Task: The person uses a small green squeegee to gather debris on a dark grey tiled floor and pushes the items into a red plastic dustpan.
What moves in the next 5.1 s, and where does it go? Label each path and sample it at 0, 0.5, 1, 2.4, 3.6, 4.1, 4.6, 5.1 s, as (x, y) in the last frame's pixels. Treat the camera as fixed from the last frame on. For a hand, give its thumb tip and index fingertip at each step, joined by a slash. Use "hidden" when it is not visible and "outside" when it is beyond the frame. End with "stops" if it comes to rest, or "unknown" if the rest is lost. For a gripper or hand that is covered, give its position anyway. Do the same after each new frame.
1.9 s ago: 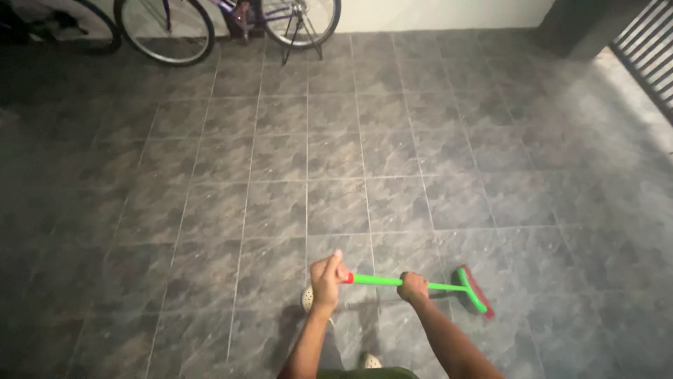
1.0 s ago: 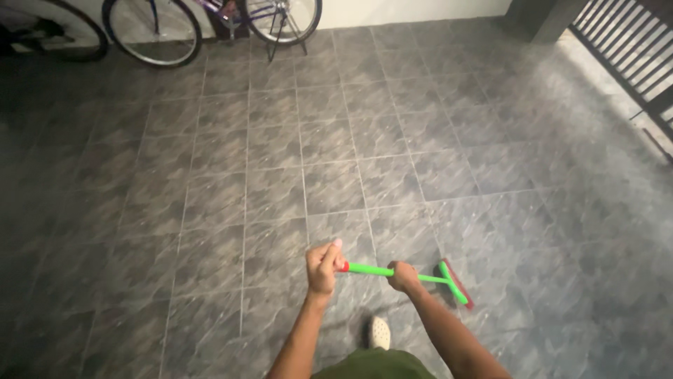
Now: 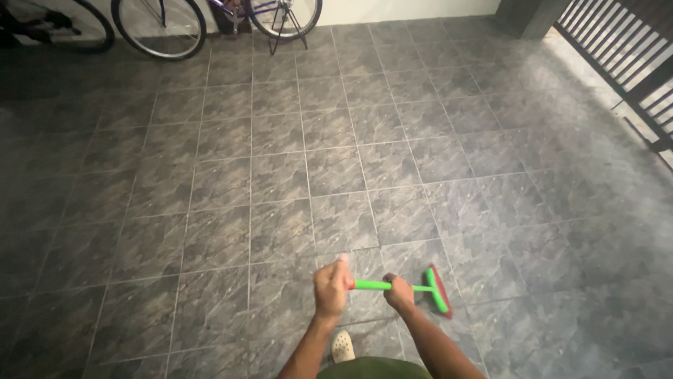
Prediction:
green broom with red bristles: (414, 288) (410, 319) (478, 355) (436, 288) (412, 266) (404, 264) (476, 320) (395, 299)
left hand: (333, 256)/(340, 280) (319, 299)/(335, 320) outside (369, 238)/(371, 261) (357, 227)/(352, 253) (306, 237)/(311, 262) (417, 299)/(409, 321) (330, 280)/(332, 308)
right hand: (383, 283)/(381, 276) (368, 305)/(368, 303) (425, 335)/(427, 334) (393, 278)/(396, 277) (372, 266)/(375, 252) (366, 267)/(362, 264) (438, 318)/(436, 314) (358, 297)/(351, 289)

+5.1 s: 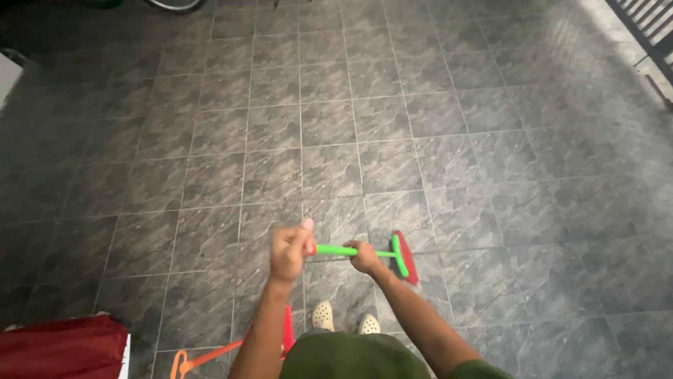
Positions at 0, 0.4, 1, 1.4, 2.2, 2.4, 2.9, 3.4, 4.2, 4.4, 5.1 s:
green broom with red bristles: (379, 254) (422, 250) (446, 245) (400, 225) (459, 201) (450, 204) (439, 178) (489, 185) (463, 138) (457, 134) (410, 122)
left hand: (308, 226)/(309, 252) (327, 218)/(328, 241) (380, 202)/(379, 226) (336, 162)/(337, 190) (392, 164)/(391, 180) (384, 170)/(378, 189) (366, 150)/(367, 167) (439, 160)/(429, 181) (402, 113)/(399, 130) (406, 112)/(401, 132) (316, 75)/(318, 93)
right hand: (349, 253)/(342, 245) (384, 249)/(383, 241) (413, 240)/(412, 236) (367, 221)/(361, 217) (422, 203)/(427, 186) (412, 210)/(414, 196) (395, 191)/(391, 186) (452, 196)/(449, 191) (423, 152)/(431, 133) (419, 153)/(430, 139) (374, 138)/(377, 136)

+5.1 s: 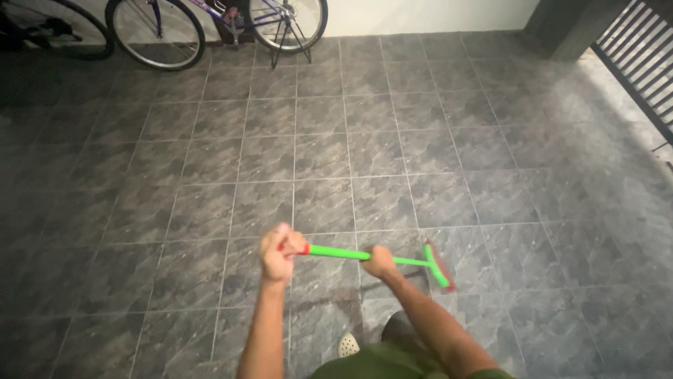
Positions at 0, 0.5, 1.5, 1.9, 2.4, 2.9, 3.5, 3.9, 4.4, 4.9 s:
green broom with red bristles: (396, 260) (429, 251) (424, 205) (349, 180) (404, 183) (347, 158) (402, 127) (368, 108) (368, 75) (378, 76)
left hand: (280, 227)/(282, 248) (381, 225)/(374, 244) (370, 182)/(364, 202) (328, 134)/(327, 150) (338, 152)/(333, 170) (285, 117)/(287, 137) (348, 105)/(344, 121) (324, 59)/(320, 75) (300, 33)/(301, 43) (326, 31)/(322, 46)
right hand: (358, 259)/(362, 255) (397, 254)/(396, 250) (392, 217)/(394, 203) (344, 194)/(342, 195) (376, 197)/(385, 184) (325, 177)/(318, 170) (377, 156)/(381, 152) (345, 127)/(341, 122) (344, 98)/(344, 93) (356, 101)/(359, 97)

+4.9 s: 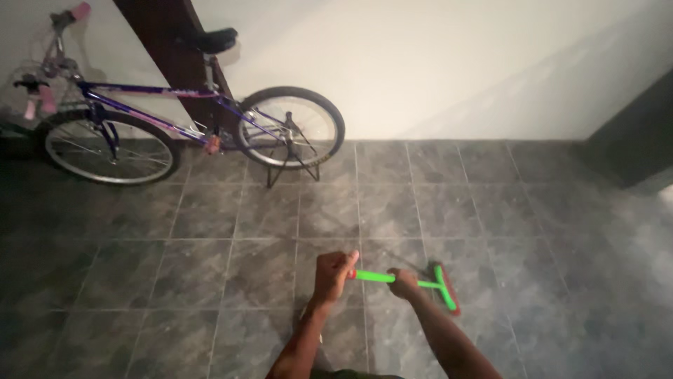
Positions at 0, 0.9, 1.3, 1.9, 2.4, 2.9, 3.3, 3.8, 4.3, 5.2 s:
green broom with red bristles: (421, 283) (357, 233) (350, 246) (400, 263) (379, 268) (364, 319) (427, 361) outside outside outside
left hand: (353, 251)/(347, 271) (284, 206)/(277, 224) (279, 201)/(276, 223) (311, 238)/(304, 255) (315, 256)/(309, 276) (257, 327)/(251, 351) outside outside outside outside
right hand: (382, 278)/(385, 266) (324, 243)/(336, 222) (314, 247)/(321, 247) (367, 261)/(363, 254) (349, 271)/(347, 267) (331, 309)/(326, 301) (397, 351)/(395, 330) outside/(330, 378) outside outside

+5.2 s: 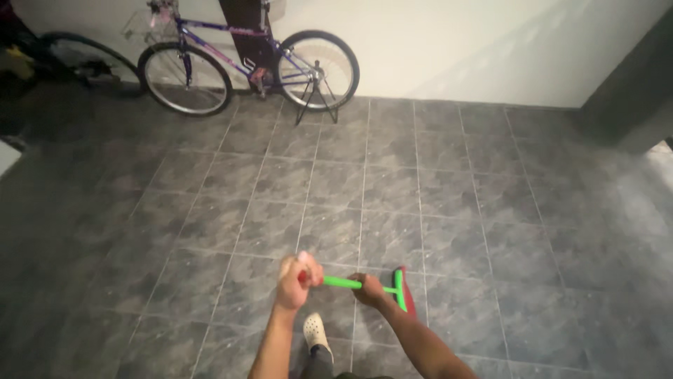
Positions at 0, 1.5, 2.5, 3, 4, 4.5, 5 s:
green broom with red bristles: (386, 290) (396, 318) outside outside outside outside outside
left hand: (306, 256)/(313, 280) (301, 282)/(304, 307) outside outside outside outside outside
right hand: (350, 284)/(345, 277) (368, 302)/(366, 289) (358, 378)/(354, 368) outside outside outside outside

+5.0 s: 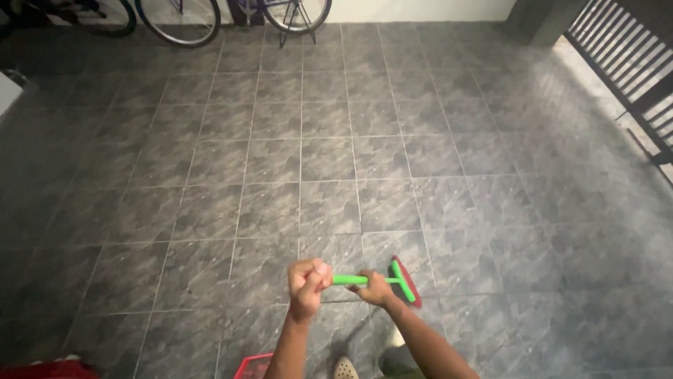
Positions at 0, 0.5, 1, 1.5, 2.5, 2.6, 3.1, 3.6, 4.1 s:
green broom with red bristles: (389, 280) (404, 286) (493, 299) (442, 263) (415, 244) (400, 233) (432, 243) (426, 238) (445, 210)
left hand: (321, 267)/(317, 286) (341, 288)/(339, 297) (445, 267)/(437, 285) (435, 246)/(427, 264) (378, 213)/(365, 237) (362, 204)/(352, 227) (346, 192)/(350, 216) (392, 194)/(383, 214) (389, 157)/(383, 176)
right hand: (351, 288)/(356, 280) (365, 282)/(368, 287) (448, 292)/(453, 291) (405, 265)/(400, 257) (385, 247)/(378, 240) (371, 240)/(365, 232) (402, 245)/(400, 228) (389, 237)/(390, 229) (416, 210)/(415, 203)

